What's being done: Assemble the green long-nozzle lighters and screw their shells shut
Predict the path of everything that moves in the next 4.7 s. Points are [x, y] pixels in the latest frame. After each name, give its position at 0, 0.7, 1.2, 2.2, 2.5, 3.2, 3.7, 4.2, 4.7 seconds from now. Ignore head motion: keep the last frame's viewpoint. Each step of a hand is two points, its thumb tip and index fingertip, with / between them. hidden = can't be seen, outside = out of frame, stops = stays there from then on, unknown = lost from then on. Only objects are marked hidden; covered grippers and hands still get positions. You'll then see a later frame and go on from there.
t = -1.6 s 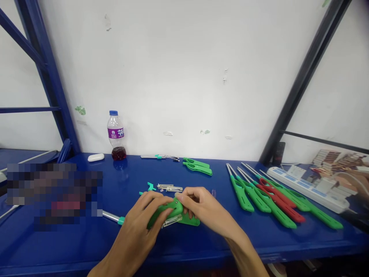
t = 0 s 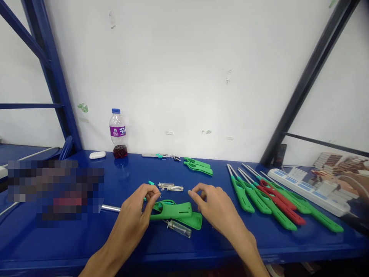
green lighter shell half: [172, 211] [164, 213] [166, 211] [170, 203] [170, 199] [196, 186] [196, 191] stops
metal lighter nozzle with teal collar: [114, 209] [115, 209] [114, 209] [106, 209] [100, 215] [108, 217] [113, 217] [114, 218] [110, 216]
clear lighter fuel tank: [180, 229] [180, 229] [180, 229] [180, 229] [180, 229] [180, 229] [181, 233] [176, 232] [200, 222]
left hand: [158, 192]/[158, 198] [163, 194]/[164, 201] [159, 192]/[163, 193] [152, 198]/[157, 203] [151, 193]/[155, 198] [155, 224]/[162, 225] [162, 218]/[164, 226] [154, 222]/[166, 229] [157, 222]/[171, 223]
right hand: [190, 190]/[191, 199] [165, 201]/[162, 205] [173, 195]/[170, 201] [175, 211]/[174, 202] [179, 197]/[174, 199] [207, 183]/[203, 188] [172, 239]/[178, 229] [179, 235]/[185, 240] [204, 224]/[206, 229]

